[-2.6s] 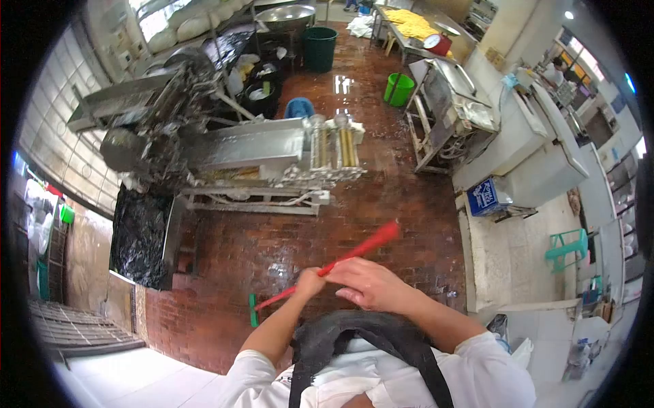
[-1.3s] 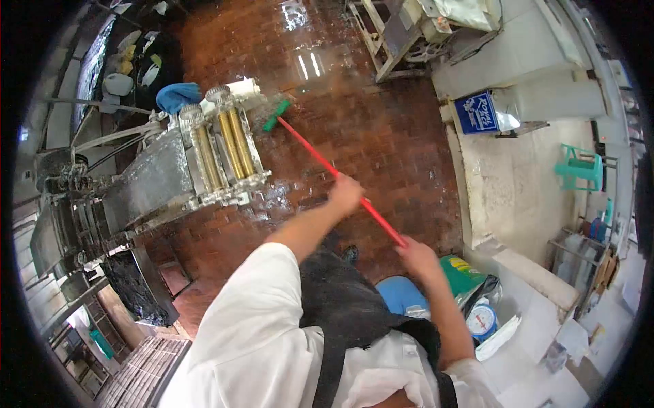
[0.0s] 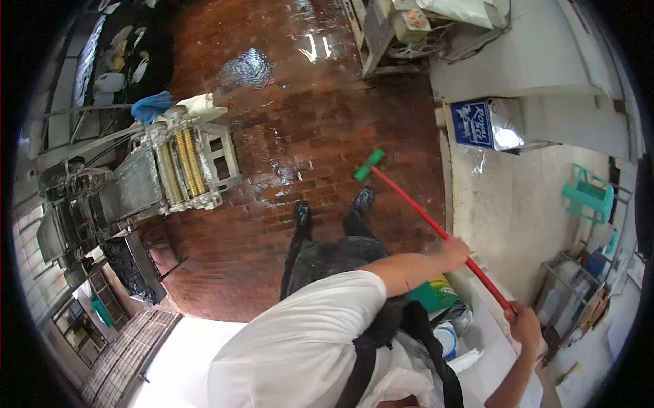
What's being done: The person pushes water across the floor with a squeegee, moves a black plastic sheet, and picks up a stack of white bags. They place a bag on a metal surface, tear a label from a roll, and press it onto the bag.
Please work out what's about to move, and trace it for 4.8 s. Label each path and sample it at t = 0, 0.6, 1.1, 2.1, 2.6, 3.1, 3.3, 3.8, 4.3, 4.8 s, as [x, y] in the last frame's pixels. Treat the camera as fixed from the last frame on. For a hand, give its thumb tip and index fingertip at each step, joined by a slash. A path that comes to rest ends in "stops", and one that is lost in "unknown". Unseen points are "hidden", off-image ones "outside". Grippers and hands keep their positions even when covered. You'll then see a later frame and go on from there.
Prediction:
red-handled squeegee with green head: [429, 221] [407, 151] [349, 100] [318, 66] [390, 36] [249, 23] outside outside outside outside
left hand: [459, 259]/[457, 257] [438, 182]/[433, 181] [383, 133]/[387, 129] [322, 79]/[313, 81] [431, 77]/[417, 79] [264, 38]/[258, 38] [333, 5]/[318, 10] [318, 14]/[309, 18] outside [253, 6]/[247, 10]
right hand: [508, 313]/[511, 304] [505, 241]/[505, 230] [441, 149]/[439, 140] [362, 65]/[366, 73] [488, 55]/[504, 68] [279, 15]/[286, 22] outside outside outside outside

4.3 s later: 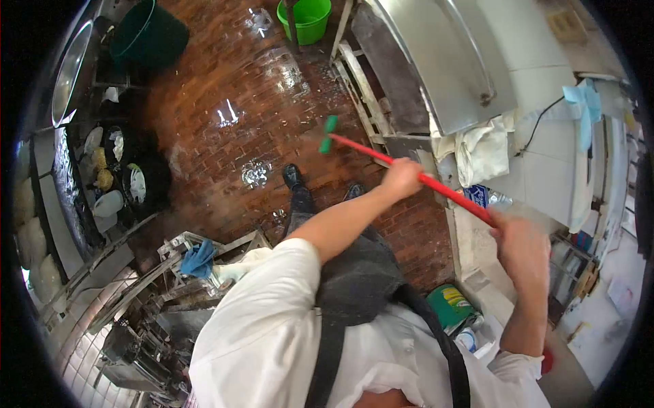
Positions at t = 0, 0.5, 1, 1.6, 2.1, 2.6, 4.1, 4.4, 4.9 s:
red-handled squeegee with green head: [399, 167] [267, 157] [366, 134] [226, 148] [355, 68] [248, 98] [193, 37] [270, 14] [195, 34]
left hand: [428, 178]/[415, 178] [284, 159]/[276, 160] [392, 153]/[388, 151] [239, 151]/[231, 153] [370, 89]/[369, 91] [260, 107]/[251, 110] [224, 45]/[218, 57] [315, 40]/[313, 40] [232, 47]/[230, 53]
right hand: [489, 230]/[488, 213] [313, 172]/[316, 169] [427, 159]/[428, 145] [248, 150]/[252, 145] [378, 40]/[390, 41] [293, 81]/[292, 77] outside outside [158, 10]/[163, 9]

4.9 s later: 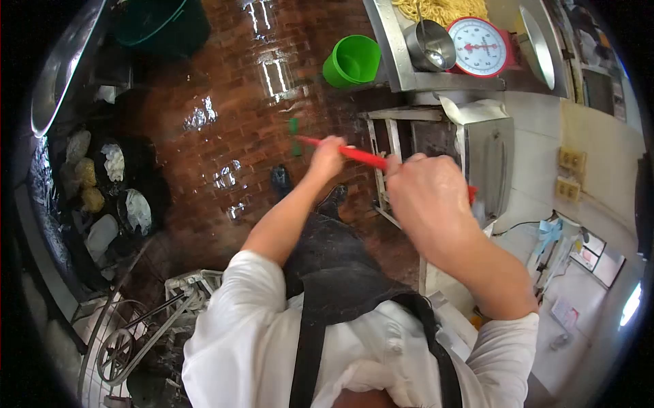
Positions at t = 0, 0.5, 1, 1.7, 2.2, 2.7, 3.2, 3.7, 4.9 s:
red-handled squeegee with green head: [349, 152] [394, 162] [257, 165] [303, 86] [353, 5] [223, 58] outside outside [306, 14]
left hand: [348, 148]/[342, 151] [411, 169]/[406, 166] [260, 161]/[252, 164] [304, 96]/[298, 97] [371, 21]/[360, 24] [235, 70]/[228, 79] outside outside [305, 38]/[301, 32]
right hand: [408, 191]/[407, 185] [496, 212]/[488, 190] [308, 179]/[307, 171] [372, 74]/[368, 73] outside [260, 20]/[262, 20] outside outside [312, 61]/[318, 69]

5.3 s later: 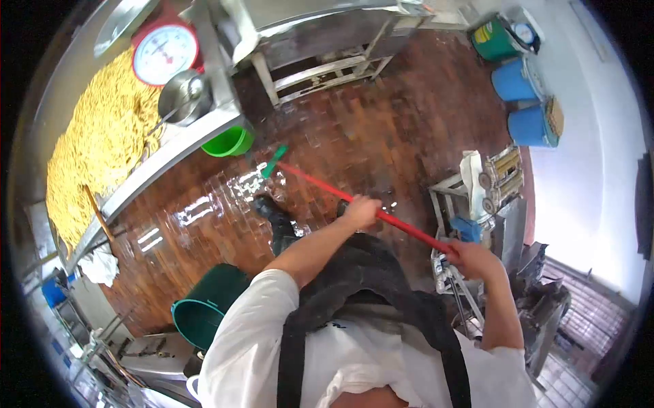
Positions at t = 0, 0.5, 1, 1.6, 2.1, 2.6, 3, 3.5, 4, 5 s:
red-handled squeegee with green head: [354, 201] [367, 142] [380, 140] [389, 128] [386, 153] [386, 203] [399, 285] [423, 242] [391, 324] [415, 319]
left hand: [373, 215]/[375, 211] [367, 157]/[367, 153] [378, 150]/[373, 145] [398, 159]/[394, 153] [386, 168]/[384, 166] [381, 222]/[381, 222] [384, 311]/[384, 308] [407, 248]/[407, 242] [369, 335]/[369, 333] [391, 335]/[391, 333]
right hand: [444, 256]/[447, 250] [412, 212]/[412, 210] [413, 183]/[409, 191] [446, 197]/[439, 194] [406, 205]/[400, 203] [410, 280]/[408, 273] [416, 364]/[413, 362] [414, 311]/[411, 307] [387, 395]/[387, 390] [415, 392]/[415, 386]

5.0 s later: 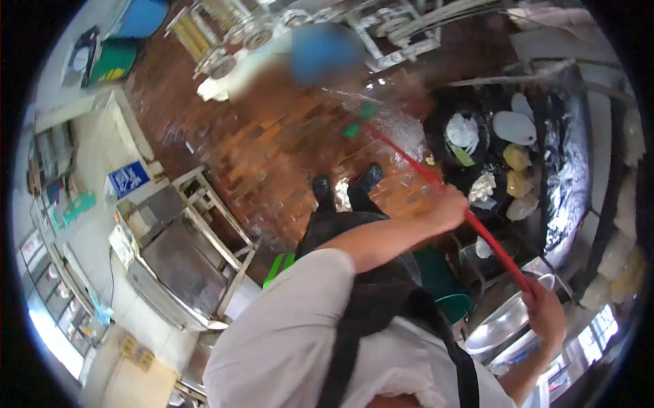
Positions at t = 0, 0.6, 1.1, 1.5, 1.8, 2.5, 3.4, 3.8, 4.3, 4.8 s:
red-handled squeegee with green head: [441, 191] [473, 204] [480, 182] [485, 96] [493, 64] [469, 64] [444, 125] [443, 128] [464, 176] [471, 224]
left hand: [463, 214]/[461, 210] [474, 228]/[473, 224] [471, 203]/[471, 201] [477, 118]/[477, 116] [478, 78]/[482, 78] [456, 80]/[456, 79] [432, 148]/[427, 149] [430, 149]/[430, 141] [446, 196]/[444, 190] [451, 234]/[452, 234]
right hand: [524, 296]/[524, 277] [527, 296]/[530, 284] [531, 283]/[532, 273] [465, 195]/[464, 196] [466, 86]/[456, 89] [454, 96]/[438, 105] [430, 215]/[424, 218] [438, 210]/[431, 218] [458, 284]/[453, 287] [484, 321]/[482, 322]

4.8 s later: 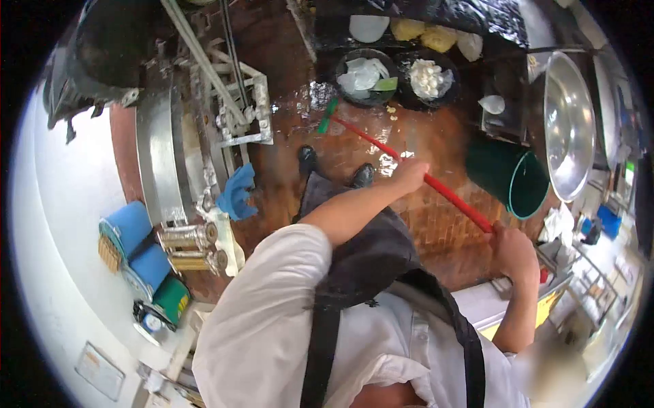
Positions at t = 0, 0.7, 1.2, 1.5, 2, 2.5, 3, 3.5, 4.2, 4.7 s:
red-handled squeegee with green head: [411, 169] [384, 168] [384, 205] [414, 255] [403, 246] [432, 329] [447, 292] [468, 272] [463, 226] [494, 280]
left hand: [421, 178]/[422, 176] [403, 167]/[405, 169] [392, 202]/[392, 200] [422, 269]/[421, 267] [397, 240]/[396, 236] [421, 334]/[422, 329] [436, 297]/[435, 291] [456, 274]/[453, 268] [449, 234]/[448, 230] [485, 300]/[485, 298]
right hand: [494, 237]/[498, 235] [476, 227]/[485, 220] [458, 261]/[464, 264] [440, 350]/[443, 350] [402, 316]/[404, 317] [439, 377]/[439, 376] [439, 350]/[439, 350] [475, 326]/[475, 323] [455, 285]/[455, 278] [499, 342]/[499, 337]

